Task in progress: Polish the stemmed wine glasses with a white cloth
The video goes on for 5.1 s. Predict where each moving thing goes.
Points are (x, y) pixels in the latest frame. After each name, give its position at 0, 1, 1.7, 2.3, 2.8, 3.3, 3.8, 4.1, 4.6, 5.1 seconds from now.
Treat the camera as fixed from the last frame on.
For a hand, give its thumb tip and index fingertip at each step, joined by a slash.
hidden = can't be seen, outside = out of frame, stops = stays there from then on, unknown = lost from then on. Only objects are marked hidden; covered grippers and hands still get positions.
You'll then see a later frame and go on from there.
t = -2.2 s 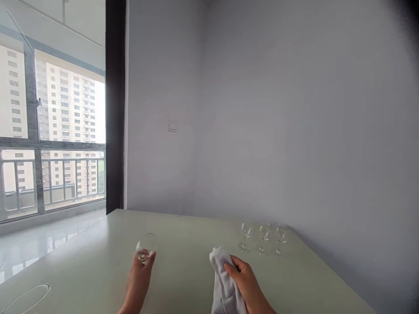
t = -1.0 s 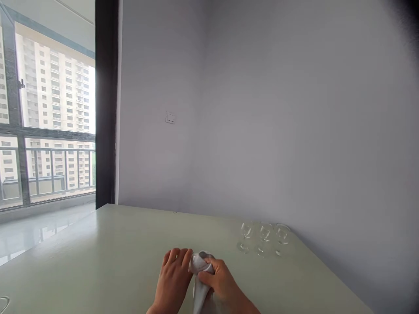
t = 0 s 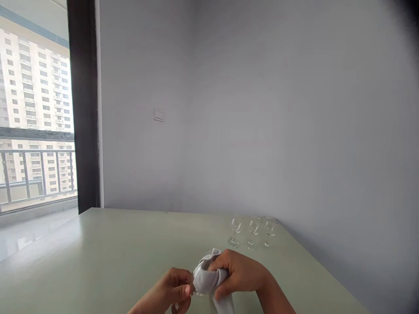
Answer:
white cloth: (209, 277) (218, 278) (212, 268) (208, 250) (201, 253) (194, 250) (200, 247) (197, 248) (203, 241) (184, 256)
clear stemmed wine glass: (196, 282) (200, 290) (205, 290) (196, 266) (188, 253) (189, 249) (180, 251) (187, 256) (190, 259) (184, 254)
left hand: (195, 280)/(195, 293) (191, 278)/outside (195, 280)/outside (197, 273)/(193, 267) (185, 266)/(187, 262) (187, 266)/(191, 270) (176, 254)/(184, 254) (176, 256)/(191, 272) (182, 257)/(192, 252) (182, 256)/(179, 257)
right hand: (216, 294)/(210, 285) (235, 284)/(226, 302) (214, 273)/(208, 274) (209, 236)/(206, 246) (201, 253)/(196, 250) (186, 264)/(182, 246) (199, 257)/(193, 248) (192, 260)/(186, 250) (209, 235)/(204, 234) (190, 259)/(184, 254)

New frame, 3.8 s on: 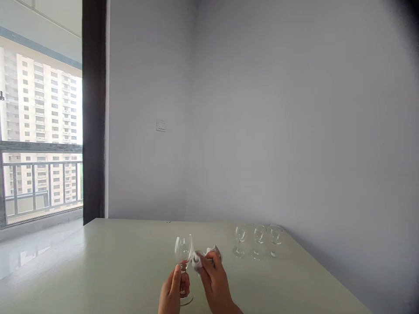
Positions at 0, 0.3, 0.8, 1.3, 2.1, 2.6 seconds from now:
white cloth: (204, 257) (201, 258) (207, 250) (189, 267) (190, 278) (185, 279)
clear stemmed wine glass: (184, 262) (191, 267) (194, 270) (189, 265) (179, 271) (167, 269)
left hand: (180, 265)/(189, 265) (180, 267)/(195, 284) (186, 268)/(196, 263) (186, 267)/(183, 268) (186, 264)/(184, 261) (179, 264)/(168, 265)
right hand: (204, 268)/(197, 259) (196, 271)/(190, 260) (213, 244)/(207, 243) (194, 269)/(188, 265) (187, 290)/(183, 283) (176, 310)/(172, 295)

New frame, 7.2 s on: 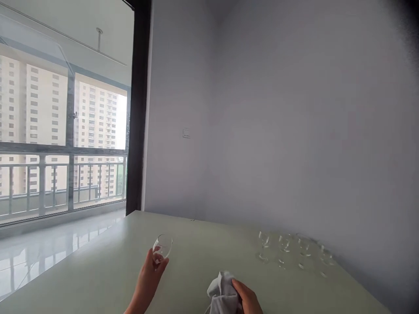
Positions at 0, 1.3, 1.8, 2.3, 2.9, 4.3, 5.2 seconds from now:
white cloth: (221, 295) (224, 280) (226, 288) (226, 283) (225, 276) (221, 283) (235, 286)
clear stemmed wine glass: (160, 251) (203, 273) (194, 265) (196, 267) (211, 280) (211, 270) (218, 283)
left hand: (167, 256)/(161, 251) (204, 270)/(209, 255) (195, 260)/(198, 253) (196, 265)/(205, 256) (209, 287)/(210, 281) (209, 272)/(213, 262) (219, 287)/(214, 301)
right hand: (236, 276)/(232, 282) (223, 266)/(220, 272) (215, 272)/(219, 285) unknown

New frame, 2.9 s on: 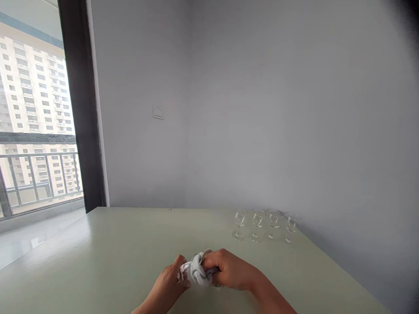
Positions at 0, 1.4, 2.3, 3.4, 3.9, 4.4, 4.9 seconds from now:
white cloth: (199, 270) (194, 280) (209, 280) (229, 225) (198, 244) (198, 256) (193, 245)
clear stemmed wine glass: (185, 273) (185, 265) (192, 276) (179, 248) (196, 265) (193, 266) (191, 266)
left hand: (184, 281)/(184, 274) (182, 267)/(186, 256) (193, 280)/(188, 295) (178, 250)/(187, 259) (191, 266)/(197, 287) unknown
right hand: (213, 282)/(203, 282) (202, 275)/(198, 279) (211, 289)/(211, 283) (231, 229)/(228, 229) (201, 259)/(194, 245) (206, 244)/(207, 262) (198, 263)/(194, 249)

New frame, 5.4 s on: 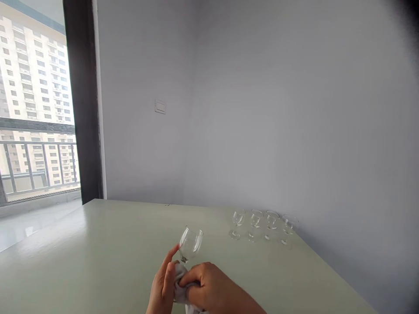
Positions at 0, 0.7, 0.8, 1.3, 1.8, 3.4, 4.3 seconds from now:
white cloth: (185, 286) (190, 293) (191, 296) (198, 290) (175, 272) (172, 296) (181, 286)
clear stemmed wine glass: (187, 253) (186, 257) (184, 258) (178, 251) (168, 247) (156, 243) (154, 245)
left hand: (172, 258)/(178, 246) (187, 266)/(189, 251) (187, 267)/(191, 256) (182, 256)/(183, 248) (173, 247)/(176, 247) (167, 245)/(162, 245) (164, 247)/(160, 250)
right hand: (194, 293)/(180, 296) (186, 274)/(180, 279) (186, 275)/(182, 283) (192, 276)/(191, 280) (181, 287)/(174, 278) (178, 274)/(177, 290) (188, 272)/(188, 269)

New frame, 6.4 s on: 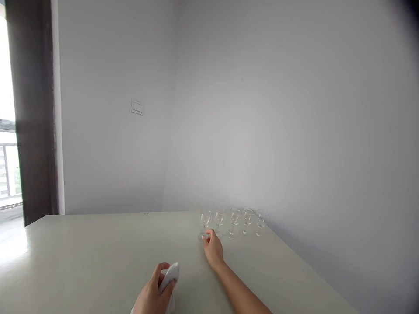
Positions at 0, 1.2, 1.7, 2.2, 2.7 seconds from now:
white cloth: (168, 283) (258, 269) (325, 313) (251, 295) (182, 278)
right hand: (204, 237)/(204, 236) (255, 268)/(251, 256) outside/(314, 299) unknown

